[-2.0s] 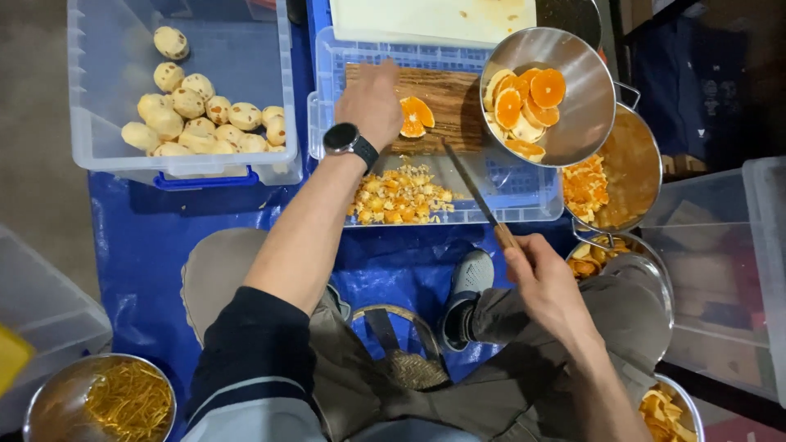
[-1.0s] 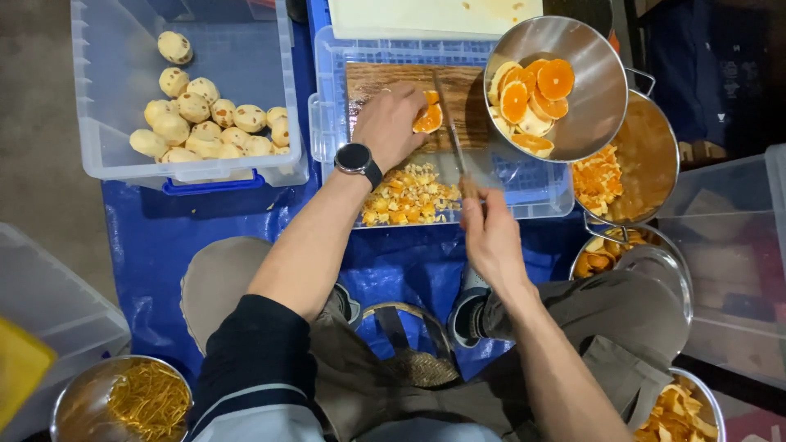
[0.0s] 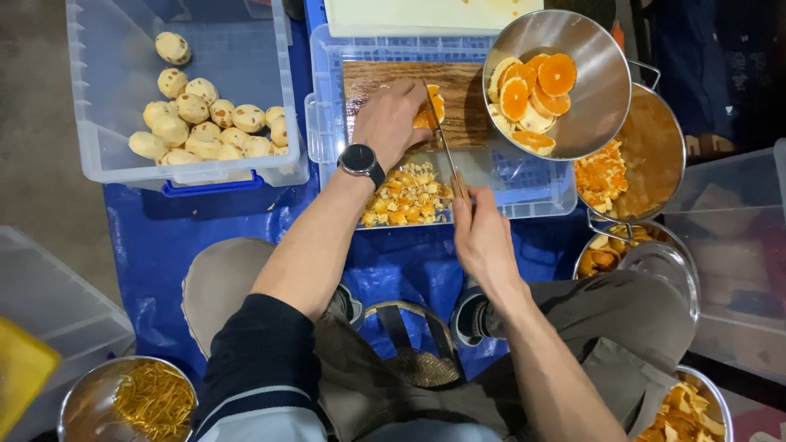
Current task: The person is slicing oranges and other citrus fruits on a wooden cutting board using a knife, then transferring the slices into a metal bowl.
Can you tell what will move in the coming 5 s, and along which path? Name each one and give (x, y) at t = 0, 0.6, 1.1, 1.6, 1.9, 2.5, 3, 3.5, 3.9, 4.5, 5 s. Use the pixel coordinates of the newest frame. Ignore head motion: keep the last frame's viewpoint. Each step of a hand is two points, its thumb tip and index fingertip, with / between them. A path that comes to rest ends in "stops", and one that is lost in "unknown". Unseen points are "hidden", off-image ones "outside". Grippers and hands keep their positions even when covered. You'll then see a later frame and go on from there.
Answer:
knife with wooden handle: (447, 150) (449, 157) (446, 151) (430, 131) (444, 169) (476, 135) (499, 141) (614, 105) (611, 101) (449, 138) (427, 154)
orange slice cut into strips: (430, 108) (428, 108) (434, 107) (429, 100) (430, 104) (428, 104) (443, 100) stops
round peeled orange slice: (513, 98) (513, 98) (513, 98) (513, 98) (513, 98) (513, 98) (513, 98) (535, 89) (555, 79) (390, 112) (392, 113)
left hand: (426, 134)/(421, 96) (423, 132)/(418, 101) (422, 132)/(414, 102) (410, 122)/(407, 104) (412, 125)/(406, 109) (418, 125)/(403, 95) (417, 94)/(423, 85) (528, 80)/(528, 73) (541, 86)/(538, 67) (389, 118)/(378, 107) (390, 115)/(372, 106)
right hand: (458, 201)/(461, 196) (463, 208)/(463, 208) (461, 205)/(462, 204) (447, 183)/(449, 186) (460, 220)/(461, 219) (493, 199)/(495, 190) (518, 205)/(512, 196) (608, 181)/(601, 176) (602, 176)/(592, 171) (473, 191)/(465, 191) (453, 205)/(450, 207)

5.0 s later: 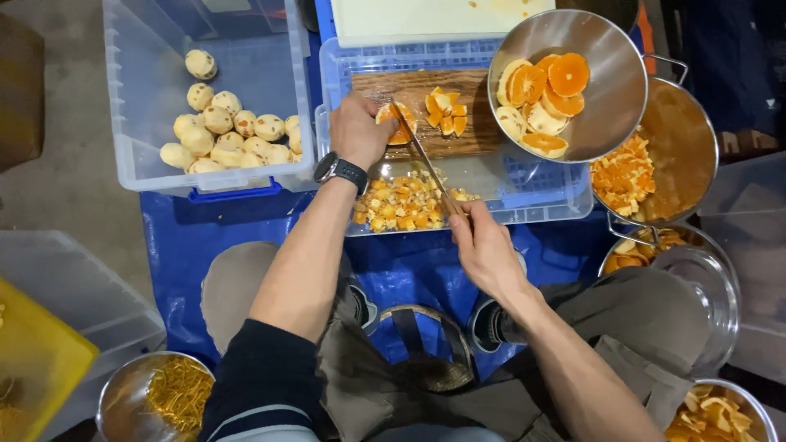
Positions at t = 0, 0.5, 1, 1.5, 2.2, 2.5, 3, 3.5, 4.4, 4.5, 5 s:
knife with wooden handle: (427, 165) (421, 157) (416, 170) (397, 145) (437, 208) (454, 214) (447, 168) (444, 154) (427, 147) (441, 171) (433, 166)
round peeled orange slice: (397, 123) (397, 124) (400, 124) (402, 123) (401, 123) (399, 134) (408, 120) stops
left hand: (394, 125)/(377, 117) (395, 127)/(374, 120) (384, 122)/(379, 118) (380, 123)/(377, 117) (382, 123)/(375, 118) (378, 126)/(417, 106) (391, 138)/(394, 114) (412, 143)/(405, 118) (411, 133)/(404, 119) (409, 134)/(403, 121) (406, 141)/(397, 122)
right hand: (453, 217)/(452, 218) (442, 209)/(445, 208) (445, 229)/(444, 224) (417, 191)/(425, 190) (457, 258)/(459, 251) (484, 269)/(485, 264) (465, 225)/(467, 218) (465, 205)/(466, 200) (450, 195)/(451, 194) (461, 215)/(462, 212) (462, 213)/(462, 209)

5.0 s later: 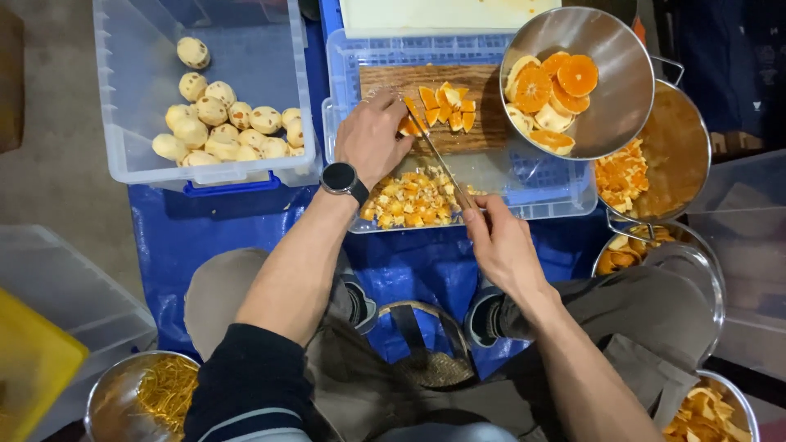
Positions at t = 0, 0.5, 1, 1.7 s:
knife with wooden handle: (441, 162) (428, 146) (441, 162) (501, 159)
round peeled orange slice: (418, 114) (417, 107) (423, 111) (453, 112)
left hand: (411, 136)/(402, 116) (413, 130)/(399, 118) (408, 133)/(401, 109) (458, 105)/(445, 76)
right hand: (470, 211)/(469, 206) (456, 191)/(456, 194) (469, 208)/(468, 203) (509, 219)/(507, 209)

